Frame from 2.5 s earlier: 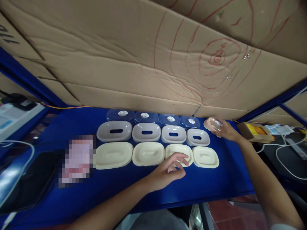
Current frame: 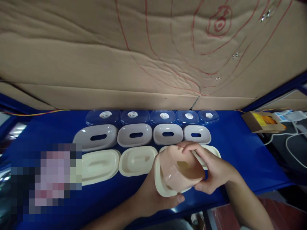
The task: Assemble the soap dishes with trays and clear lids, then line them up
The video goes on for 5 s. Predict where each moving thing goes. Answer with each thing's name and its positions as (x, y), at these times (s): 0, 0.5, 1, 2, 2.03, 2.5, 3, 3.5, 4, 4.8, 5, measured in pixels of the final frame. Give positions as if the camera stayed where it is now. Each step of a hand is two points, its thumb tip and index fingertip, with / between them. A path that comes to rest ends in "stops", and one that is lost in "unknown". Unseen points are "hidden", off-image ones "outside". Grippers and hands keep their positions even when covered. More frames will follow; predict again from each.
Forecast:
peach slotted soap tray: (181, 167) (207, 143) (219, 132) stops
cream soap dish base: (166, 179) (175, 173) (177, 174) (231, 155) (230, 154) (234, 150) (230, 151) (231, 150) stops
left hand: (186, 201)/(174, 148) (186, 201)/(175, 151) (187, 202)/(176, 151) (192, 216)/(193, 174) (192, 213)/(193, 174) (124, 205)/(127, 187) (132, 178)/(125, 159) (135, 174)/(131, 158) (106, 142)/(106, 127) (107, 144)/(102, 126) (102, 145)/(96, 127)

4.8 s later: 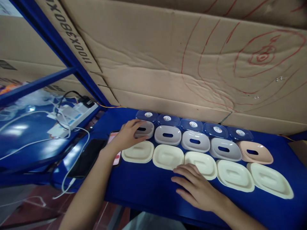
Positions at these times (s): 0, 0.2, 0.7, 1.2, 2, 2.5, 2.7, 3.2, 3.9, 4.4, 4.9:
grey slotted soap tray: (141, 129) (141, 127) (139, 151) stops
clear lid with sticker: (147, 116) (147, 116) (147, 116) (147, 116) (147, 116) (148, 117) (146, 116) (140, 128) (140, 145) stops
left hand: (147, 136)/(146, 122) (146, 135)/(145, 122) (145, 160)/(144, 148) (147, 161)/(146, 149) (144, 161)/(144, 149) (148, 127)/(149, 116) (151, 126)/(152, 111) (144, 138)/(144, 125) (143, 156)/(146, 138) (145, 161)/(144, 143) (144, 159)/(144, 148)
right hand: (178, 190)/(172, 181) (178, 189)/(172, 181) (177, 185)/(172, 179) stops

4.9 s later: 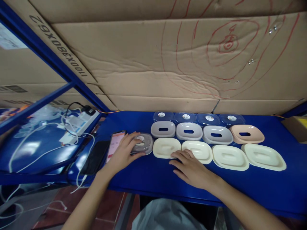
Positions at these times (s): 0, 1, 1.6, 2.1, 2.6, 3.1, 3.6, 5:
grey slotted soap tray: (163, 129) (163, 129) (164, 129) (163, 128) (167, 141) (167, 144) (166, 148) (164, 156)
left hand: (144, 152)/(142, 143) (147, 148)/(148, 138) (162, 137)/(164, 123) (163, 137)/(162, 122) (164, 150)/(168, 135) (165, 154)/(169, 137) (163, 160)/(167, 139) (163, 127)/(162, 112)
right hand: (175, 170)/(170, 165) (175, 170)/(170, 164) (175, 170)/(169, 164) (175, 169)/(170, 163) (183, 151)/(180, 152) (184, 151)/(182, 151) (182, 153)/(180, 151) (185, 151)/(179, 147)

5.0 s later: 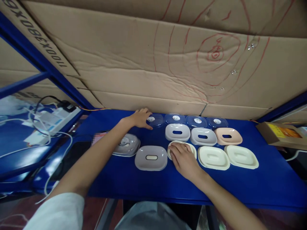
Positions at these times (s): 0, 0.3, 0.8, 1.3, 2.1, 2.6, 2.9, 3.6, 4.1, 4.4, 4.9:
grey slotted soap tray: (125, 146) (125, 146) (125, 146) (125, 146) (125, 146) (123, 144) (124, 134) (128, 116) stops
grey slotted soap tray: (151, 158) (151, 158) (151, 161) (152, 159) (154, 158) (151, 154) (150, 141) (152, 117) stops
grey slotted soap tray: (177, 132) (177, 132) (177, 132) (177, 132) (177, 132) (177, 132) (177, 132) (177, 132) (177, 132) (177, 132) (174, 139)
clear lid with sticker: (125, 143) (125, 143) (125, 143) (125, 143) (125, 143) (123, 142) (124, 132) (128, 114) stops
clear lid with sticker: (153, 119) (152, 132) (150, 159) (152, 157) (153, 156) (151, 152) (150, 139) (152, 115) stops
cream soap dish base: (182, 151) (182, 151) (182, 151) (182, 151) (182, 151) (182, 151) (182, 151) (183, 153) (172, 158) (173, 158) (168, 149)
left hand: (152, 128)/(152, 113) (149, 142)/(151, 121) (143, 172)/(148, 146) (145, 171)/(154, 147) (148, 169)/(157, 147) (142, 165)/(142, 144) (143, 148)/(144, 132) (145, 120)/(144, 110) (166, 153)/(173, 142) (164, 171)/(172, 149) (162, 158)/(164, 130)
right hand: (172, 153)/(167, 149) (172, 154)/(167, 150) (159, 175)/(157, 158) (161, 170)/(160, 157) (163, 167)/(161, 155) (162, 163)/(160, 151) (166, 158)/(162, 145) (168, 158)/(165, 147) (174, 153)/(168, 148) (178, 144)/(174, 138) (177, 150)/(169, 147)

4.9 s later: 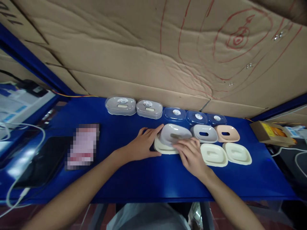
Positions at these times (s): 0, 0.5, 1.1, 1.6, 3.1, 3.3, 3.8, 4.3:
grey slotted soap tray: (176, 136) (169, 141) (166, 140) (164, 139) (159, 144) (159, 142) (159, 142) (162, 139)
clear lid with sticker: (175, 114) (175, 114) (175, 114) (175, 114) (173, 125) (173, 125) (177, 126) (163, 136)
left hand: (161, 155)/(164, 126) (163, 157)/(168, 130) (160, 152)/(166, 129) (161, 152)/(167, 130) (153, 159)/(162, 128) (152, 154)/(158, 125) (152, 154)/(158, 125) (158, 152)/(160, 120)
right hand: (180, 148)/(172, 146) (172, 155)/(164, 154) (171, 153)/(168, 144) (172, 151)/(167, 140) (173, 134)/(177, 122) (174, 134)/(178, 122) (175, 133)/(182, 121) (166, 149)/(165, 134)

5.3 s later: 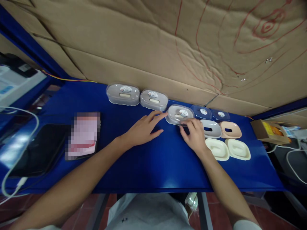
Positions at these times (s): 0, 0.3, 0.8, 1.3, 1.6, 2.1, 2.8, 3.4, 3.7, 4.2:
grey slotted soap tray: (180, 116) (180, 107) stops
grey slotted soap tray: (210, 129) (210, 129) (210, 129) (210, 129) (205, 127) (204, 126) (183, 133) (175, 136) (172, 134) (170, 133)
clear lid with sticker: (181, 114) (181, 104) stops
cream soap dish base: (217, 149) (217, 149) (217, 149) (217, 149) (178, 144) (176, 147) (170, 139) (172, 147) hidden hidden
left hand: (161, 130)/(168, 114) (161, 129)/(167, 117) (161, 131)/(166, 124) (165, 136)/(169, 126) (164, 148)/(173, 138) (162, 150)/(177, 136) (165, 146)/(172, 123) (166, 148)/(174, 124) (164, 145)/(173, 125) (164, 143)/(170, 122)
right hand: (181, 127)/(180, 123) (176, 129)/(175, 119) (210, 122)/(211, 133) (201, 133)/(198, 133) (201, 128)/(203, 119) (202, 137)/(202, 123) (183, 146)/(182, 125) (175, 148)/(174, 128) (173, 146)/(172, 130) (170, 146)/(169, 128)

